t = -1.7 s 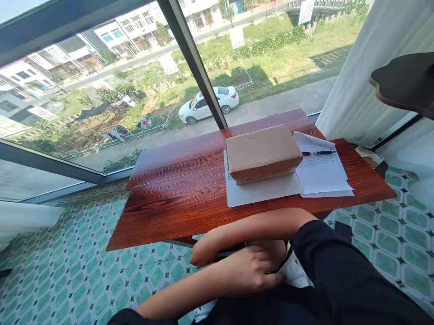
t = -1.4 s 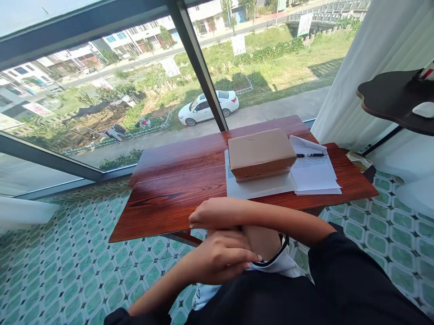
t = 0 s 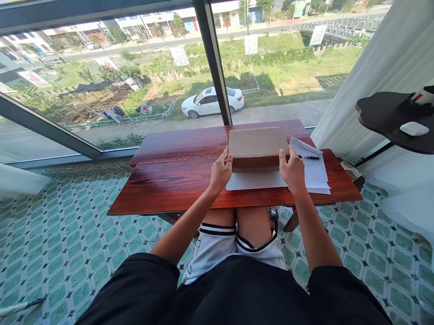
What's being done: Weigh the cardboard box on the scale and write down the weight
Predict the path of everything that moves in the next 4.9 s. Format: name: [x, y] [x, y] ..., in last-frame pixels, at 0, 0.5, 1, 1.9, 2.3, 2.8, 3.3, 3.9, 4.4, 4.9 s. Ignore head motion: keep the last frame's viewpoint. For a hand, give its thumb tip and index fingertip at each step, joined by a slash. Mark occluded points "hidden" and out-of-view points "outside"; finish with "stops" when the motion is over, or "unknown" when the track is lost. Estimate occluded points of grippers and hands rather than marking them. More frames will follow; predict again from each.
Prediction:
brown cardboard box: [258, 149] [234, 147] [198, 153] [184, 166] [184, 167] [219, 160] stops
black pen: [310, 157] [310, 157] [310, 157] [310, 157] [310, 157] [310, 157] [310, 157] [310, 157] [302, 155] [330, 157]
right hand: [281, 151]/[285, 145] [257, 151]/[263, 143] [224, 158]/[228, 147] [208, 171]/[212, 161] [206, 173]/[212, 164] [209, 174]/[215, 162] [258, 155]/[256, 147] [311, 161]/[309, 153] [311, 159]/[312, 159] [328, 154]/[329, 159]

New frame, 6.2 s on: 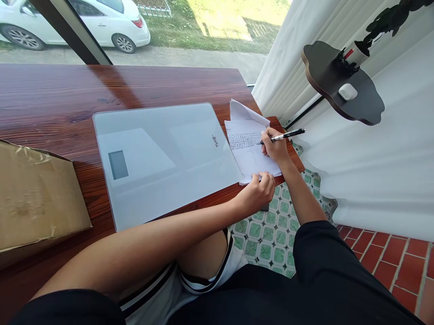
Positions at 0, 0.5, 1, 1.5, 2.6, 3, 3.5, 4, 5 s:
black pen: [283, 136] [280, 137] [279, 137] [280, 137] [264, 141] [248, 130] [249, 137] [249, 140] [247, 141]
left hand: [269, 189]/[271, 175] [269, 188]/[271, 175] [268, 188]/[270, 175] [269, 188]/[271, 175] [268, 188]/[269, 178] [268, 188]/[268, 178] [269, 200]/[278, 189] [199, 240]/[212, 237] [43, 281]/[57, 280]
right hand: [260, 132]/[266, 142] [259, 132]/[265, 143] [259, 132]/[265, 142] [260, 131]/[265, 142] [265, 128]/[269, 121] [264, 128]/[264, 123] [261, 130]/[261, 132] [262, 129]/[262, 132] [277, 123]/[278, 123]

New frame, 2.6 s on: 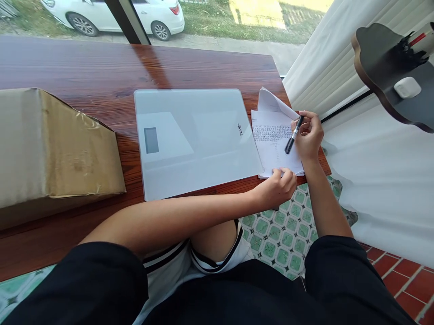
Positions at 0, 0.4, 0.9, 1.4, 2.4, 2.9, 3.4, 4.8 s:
brown cardboard box: [51, 153] [51, 153] [51, 153] [51, 153] [51, 153] [51, 153] [51, 153] outside
black pen: [294, 135] [275, 120] [270, 127] [270, 130] [275, 130] stops
left hand: [288, 186]/[289, 176] [287, 186]/[288, 176] [287, 198]/[297, 189] [214, 223]/[226, 223] [88, 228]/[98, 230] unknown
right hand: [293, 122]/[298, 115] [292, 122]/[292, 117] [288, 124]/[287, 126] [290, 124]/[288, 126] [307, 118]/[309, 118] [127, 165]/[152, 135] [30, 190]/[95, 141] [38, 191]/[58, 150]

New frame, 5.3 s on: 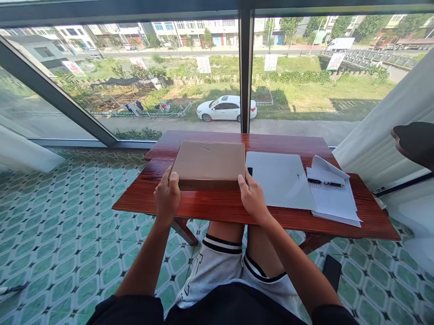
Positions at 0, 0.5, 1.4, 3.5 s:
brown cardboard box: [209, 165] [235, 160] [282, 159] [287, 164]
left hand: [173, 172]/[175, 164] [200, 168]/[200, 157] [254, 167]/[244, 154] [264, 165]/[257, 153]
right hand: [240, 176]/[238, 164] [269, 174]/[263, 161] [323, 170]/[307, 171] [326, 169]/[318, 179]

